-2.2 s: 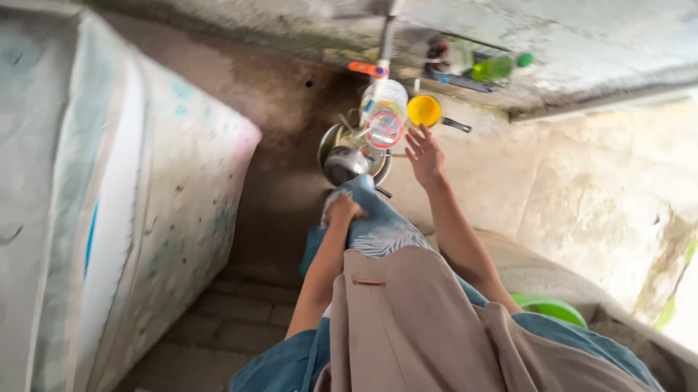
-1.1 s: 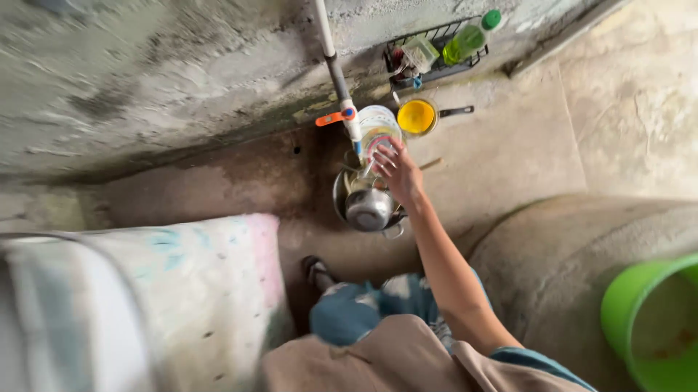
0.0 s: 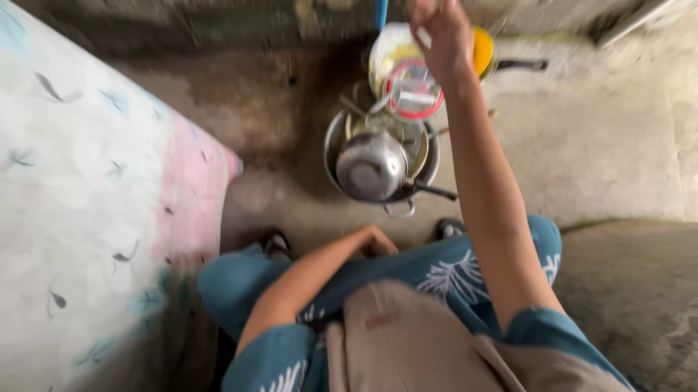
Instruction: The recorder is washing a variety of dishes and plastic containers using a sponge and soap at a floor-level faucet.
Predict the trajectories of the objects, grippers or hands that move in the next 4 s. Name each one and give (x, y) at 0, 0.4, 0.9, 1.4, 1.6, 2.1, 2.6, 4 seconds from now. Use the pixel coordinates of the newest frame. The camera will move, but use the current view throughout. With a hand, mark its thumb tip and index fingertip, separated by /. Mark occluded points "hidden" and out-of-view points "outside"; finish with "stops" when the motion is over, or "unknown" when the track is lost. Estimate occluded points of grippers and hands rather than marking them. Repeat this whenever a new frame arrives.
short blue hose: (382, 13) (382, 13) (382, 13) (382, 13) (382, 13) (382, 13) (382, 13) (382, 33)
large clear plastic container: (397, 57) (397, 57) (397, 57) (397, 57) (397, 57) (397, 57) (400, 93) (399, 96)
left hand: (400, 269)/(406, 265) (370, 110)/(342, 85) outside outside outside outside (341, 30)/(319, 23) (387, 35)/(381, 34)
right hand: outside/(430, 6) (421, 60)/(405, 53) (388, 42)/(382, 35) (381, 69)/(371, 65) (388, 65)/(374, 61) (365, 73)/(359, 57) (362, 64)/(363, 74) (400, 64)/(394, 62)

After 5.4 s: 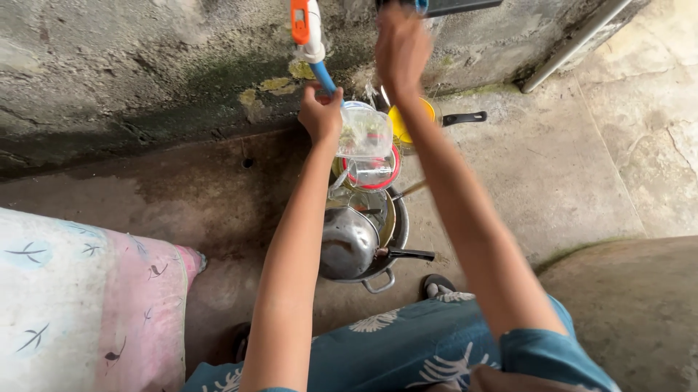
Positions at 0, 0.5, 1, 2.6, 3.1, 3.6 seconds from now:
short blue hose: (324, 78) (330, 83) (332, 79) hidden (301, 95) (301, 95)

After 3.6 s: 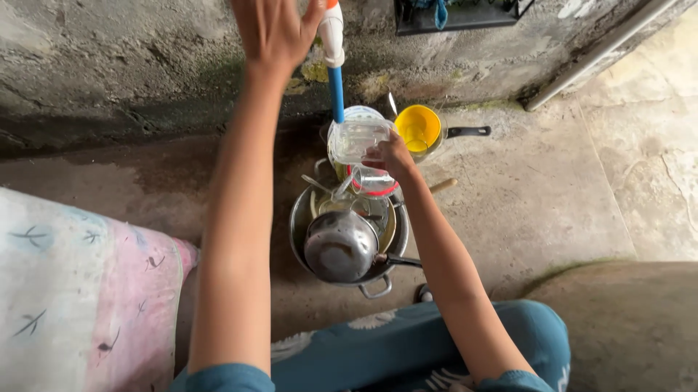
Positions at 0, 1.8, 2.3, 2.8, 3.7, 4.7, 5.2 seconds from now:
small clear plastic tub: (363, 140) (363, 168) (358, 157) (355, 153) (343, 165) stops
green dish soap bottle: hidden hidden hidden (440, 111) (395, 107) (408, 122) (423, 123)

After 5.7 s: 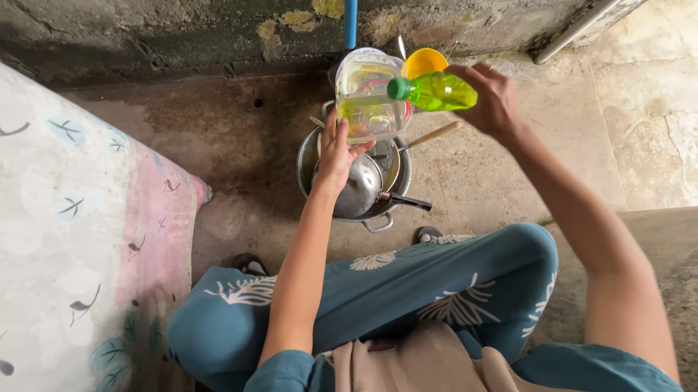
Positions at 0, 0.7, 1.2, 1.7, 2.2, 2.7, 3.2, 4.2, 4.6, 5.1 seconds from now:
small clear plastic tub: (371, 118) (365, 109) (359, 111) (377, 113) (415, 127) (449, 162) (438, 193) (448, 187) stops
green dish soap bottle: (438, 91) outside hidden hidden hidden hidden hidden hidden hidden hidden
grey dishwashing sponge cloth: outside outside outside hidden hidden hidden hidden hidden hidden (452, 172)
left hand: (343, 118)/(346, 103) (336, 117)/(335, 106) (332, 121)/(335, 109) (350, 122)/(352, 110) (384, 133)/(381, 122) (400, 142)/(393, 137) (384, 135)/(389, 134) (365, 135)/(375, 134) (364, 136)/(373, 134) (350, 137)/(358, 136)
right hand: (443, 95)/(443, 70) outside unknown

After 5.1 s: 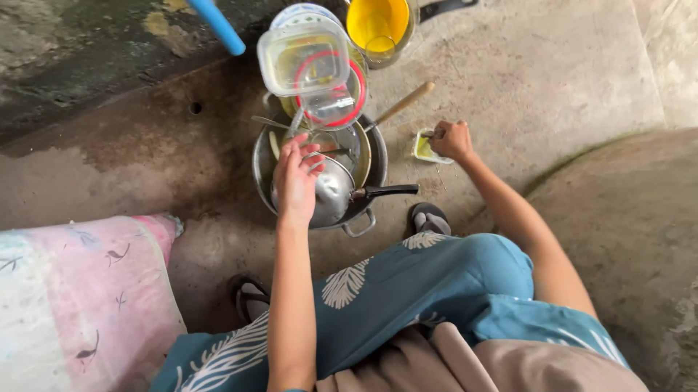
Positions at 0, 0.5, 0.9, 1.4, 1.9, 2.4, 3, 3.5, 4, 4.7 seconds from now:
grey dishwashing sponge cloth: (432, 136) (424, 143) (435, 134) (422, 145) (445, 129) (404, 122) (351, 41) (296, 74) (273, 134) (295, 133)
clear drinking glass: (329, 105) (329, 105) (329, 105) (329, 105) (329, 105) (329, 105) (326, 121) (244, 155) (237, 148) (259, 148)
left hand: (294, 146)/(304, 136) (297, 147)/(305, 138) (300, 146)/(308, 138) (301, 146)/(309, 138) (302, 143)/(300, 133) (321, 128)/(323, 100) (326, 122)/(325, 104) (261, 144)/(277, 144) (260, 136)/(283, 130) (276, 139)/(302, 131)
right hand: (432, 138)/(433, 132) (424, 151)/(416, 143) (423, 133)/(435, 136) (426, 152)/(416, 147) (430, 135)/(433, 131) (394, 108)/(392, 120) (343, 55)/(354, 47) (283, 85)/(278, 78) (272, 169)/(253, 158) (297, 175)/(289, 159)

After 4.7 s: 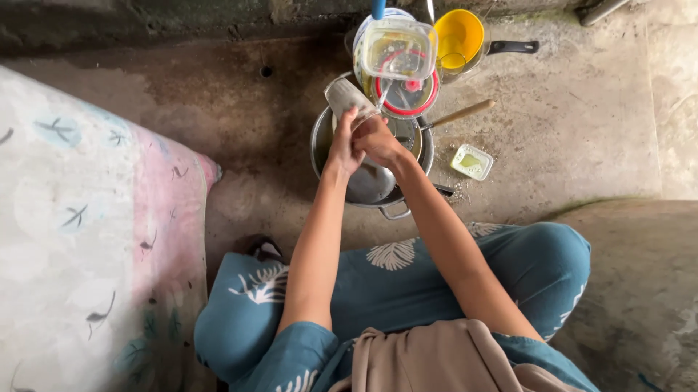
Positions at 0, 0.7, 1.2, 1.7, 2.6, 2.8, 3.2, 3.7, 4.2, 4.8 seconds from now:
grey dishwashing sponge cloth: (358, 113) (365, 109) (356, 107) (362, 112) (362, 121) (359, 108) (370, 127) (345, 151) (357, 145) (376, 159)
clear drinking glass: (350, 102) (360, 96) (355, 95) (344, 96) (348, 103) (345, 101) (343, 113) (336, 158) (343, 147) (346, 163)
left hand: (351, 108)/(371, 110) (359, 106)/(378, 106) (347, 109)/(380, 105) (358, 85)/(345, 81) (354, 108)/(358, 112) (347, 110)/(361, 91) (351, 96)/(340, 96) (340, 145)/(350, 140) (345, 128)/(351, 136) (349, 131)/(349, 129)
right hand: (351, 150)/(347, 134) (355, 137)/(348, 111) (348, 128)/(344, 113) (337, 134)/(340, 108) (343, 142)/(339, 120) (357, 119)/(358, 109) (356, 124)/(353, 112) (341, 156)/(339, 154) (343, 167)/(340, 146) (353, 171)/(353, 149)

